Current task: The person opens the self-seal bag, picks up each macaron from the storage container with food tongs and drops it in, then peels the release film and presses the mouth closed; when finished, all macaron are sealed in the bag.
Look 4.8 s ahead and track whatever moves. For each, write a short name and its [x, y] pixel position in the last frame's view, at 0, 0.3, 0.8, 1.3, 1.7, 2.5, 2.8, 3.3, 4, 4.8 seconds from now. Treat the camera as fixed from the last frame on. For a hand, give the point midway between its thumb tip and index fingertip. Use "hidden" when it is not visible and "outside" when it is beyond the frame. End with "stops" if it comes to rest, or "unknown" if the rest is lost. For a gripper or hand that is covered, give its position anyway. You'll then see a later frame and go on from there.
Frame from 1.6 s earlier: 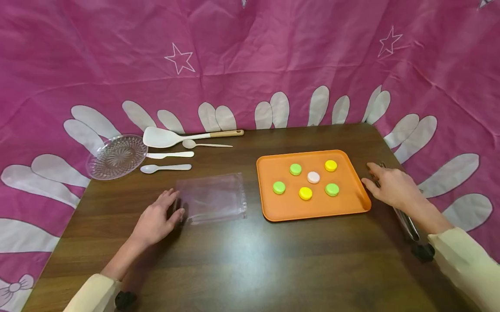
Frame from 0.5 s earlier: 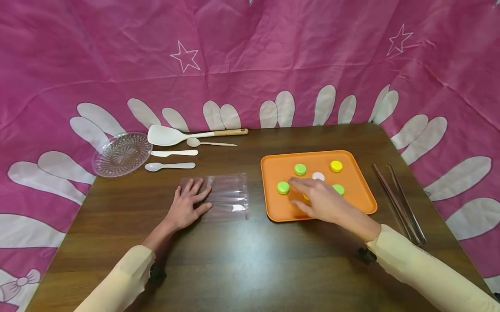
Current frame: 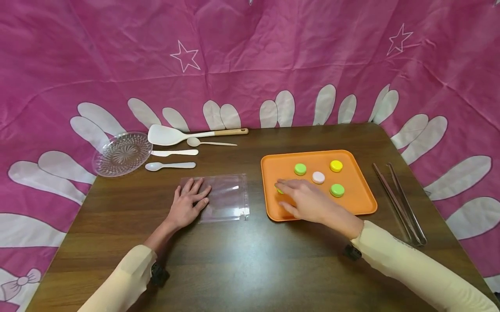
metal food tongs: [401, 204] [401, 204] [401, 204] [401, 204] [401, 204] [401, 204] [401, 204] [401, 204] [404, 201] [395, 187]
right hand: [275, 195] [248, 200] [237, 196] [239, 196] [239, 196] [238, 195] [260, 178] [387, 178] [396, 192] [392, 185]

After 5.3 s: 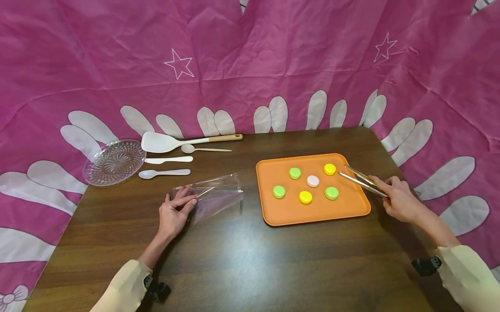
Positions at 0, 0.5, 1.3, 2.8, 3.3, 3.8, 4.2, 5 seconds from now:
metal food tongs: [375, 187] [370, 186] [368, 186] [364, 185] [346, 183] [317, 185] [284, 187] [242, 190]
yellow macaron: [330, 169] [330, 169] [330, 169] [325, 168] [303, 168] [277, 175] [245, 186] [206, 197]
right hand: [375, 188] [369, 189] [365, 187] [360, 186] [342, 183] [313, 183] [282, 186] [241, 191]

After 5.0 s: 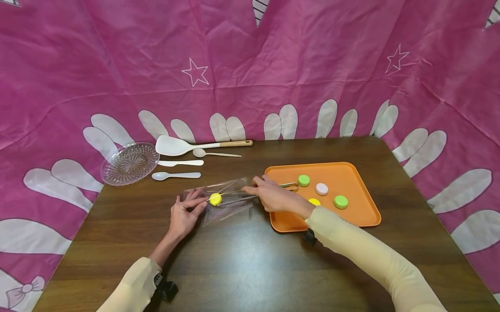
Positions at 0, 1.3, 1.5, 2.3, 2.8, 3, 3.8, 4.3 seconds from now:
metal food tongs: [252, 192] [240, 195] [258, 193] [354, 199] [390, 210] [394, 212] [392, 216] [388, 215]
yellow macaron: [216, 199] [204, 199] stops
right hand: [249, 195] [245, 196] [261, 195] [350, 198] [386, 209] [392, 212] [388, 216] [384, 215]

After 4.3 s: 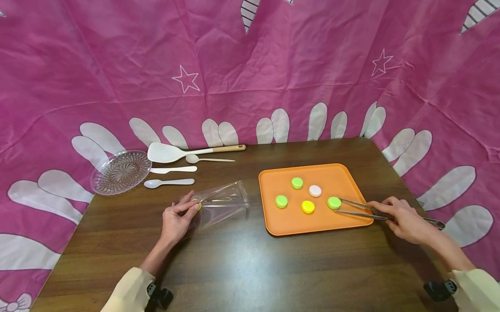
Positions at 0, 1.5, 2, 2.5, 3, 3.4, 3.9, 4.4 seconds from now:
metal food tongs: [380, 213] [377, 212] [371, 209] [351, 204] [322, 197] [292, 192] [261, 194] [239, 200]
green macaron: [334, 203] [330, 199] [325, 197] [307, 195] [280, 193] [251, 193] [224, 202] [202, 212]
right hand: [376, 214] [371, 210] [366, 208] [349, 204] [319, 197] [288, 191] [259, 194] [237, 201]

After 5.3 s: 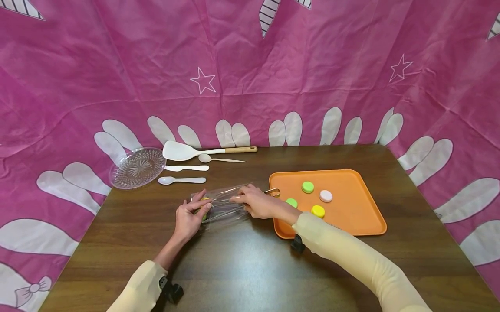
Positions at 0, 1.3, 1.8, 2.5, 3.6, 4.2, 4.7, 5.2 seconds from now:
metal food tongs: [238, 204] [247, 202] [263, 196] [307, 193] [369, 205] [370, 208] stops
right hand: [235, 204] [245, 202] [261, 198] [305, 194] [364, 205] [365, 208] stops

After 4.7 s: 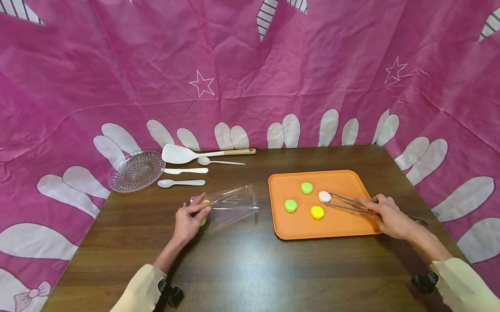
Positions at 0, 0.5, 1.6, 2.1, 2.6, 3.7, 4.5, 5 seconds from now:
metal food tongs: [367, 208] [367, 209] [362, 205] [340, 201] [315, 198] [265, 202] [250, 206] [248, 207]
pale pink macaron: [324, 197] [323, 198] [317, 195] [297, 194] [274, 196] [227, 207] [212, 214] [211, 215]
right hand: [362, 209] [363, 210] [358, 207] [337, 202] [312, 199] [264, 203] [247, 206] [246, 207]

